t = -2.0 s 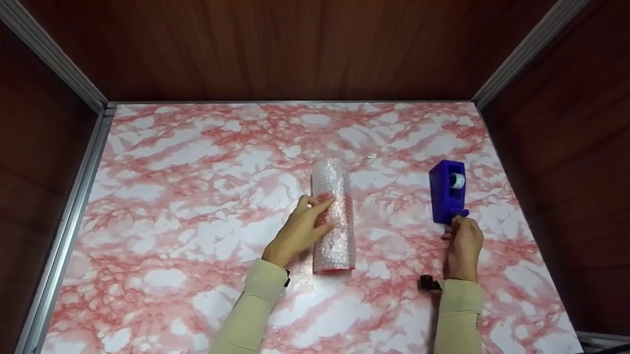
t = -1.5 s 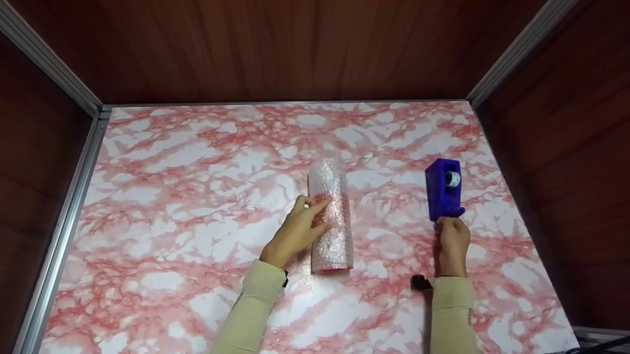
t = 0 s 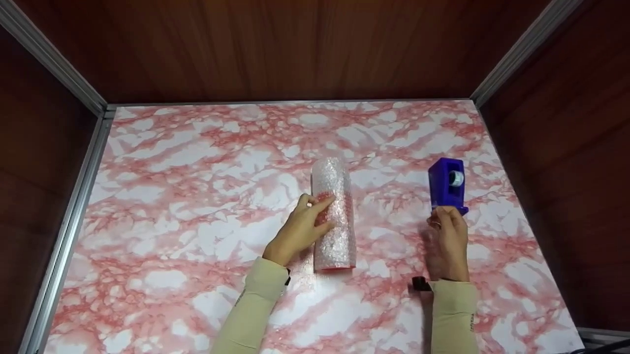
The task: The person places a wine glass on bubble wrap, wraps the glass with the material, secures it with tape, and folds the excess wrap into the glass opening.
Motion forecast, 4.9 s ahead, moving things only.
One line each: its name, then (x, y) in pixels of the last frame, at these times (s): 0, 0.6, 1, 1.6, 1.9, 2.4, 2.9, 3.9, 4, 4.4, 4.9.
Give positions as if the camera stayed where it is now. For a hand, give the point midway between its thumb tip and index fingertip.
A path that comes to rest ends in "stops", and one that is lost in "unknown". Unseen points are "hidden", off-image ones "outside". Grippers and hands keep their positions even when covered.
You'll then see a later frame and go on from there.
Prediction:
piece of clear tape: (433, 210) (398, 206) (370, 204) hidden hidden hidden hidden hidden hidden hidden hidden
left hand: (340, 206) (341, 206) (342, 206) (341, 205) (341, 206) (341, 208) (342, 206) (329, 200) stops
right hand: (442, 207) (406, 201) (377, 204) (337, 208) (336, 206) (339, 205) (345, 199) stops

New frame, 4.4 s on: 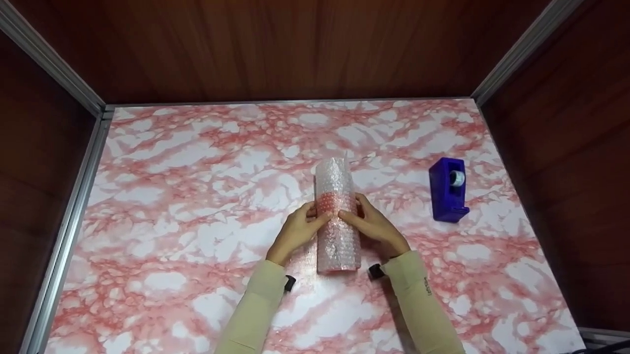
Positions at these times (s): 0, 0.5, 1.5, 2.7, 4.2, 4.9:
red wine glass in bubble wrap: (337, 214) (338, 213) (343, 211) (354, 213) (350, 218) (348, 219)
left hand: (331, 202) (331, 203) (334, 201) (341, 214) (347, 219) (347, 220)
right hand: (347, 199) (348, 199) (355, 199) (362, 215) (367, 222) (363, 225)

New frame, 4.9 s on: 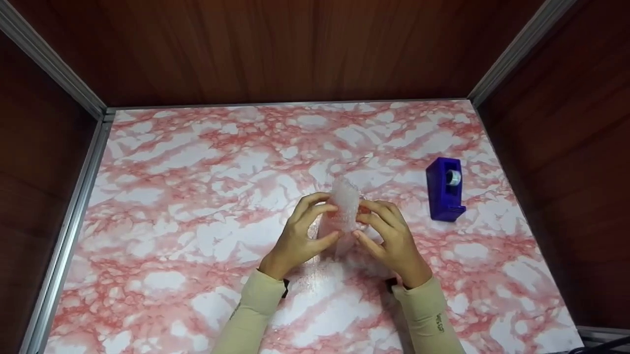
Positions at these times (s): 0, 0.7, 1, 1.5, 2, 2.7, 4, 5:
right hand: (360, 222) (359, 222) (365, 213) (368, 212) (368, 212) (360, 228) (355, 229) (357, 223)

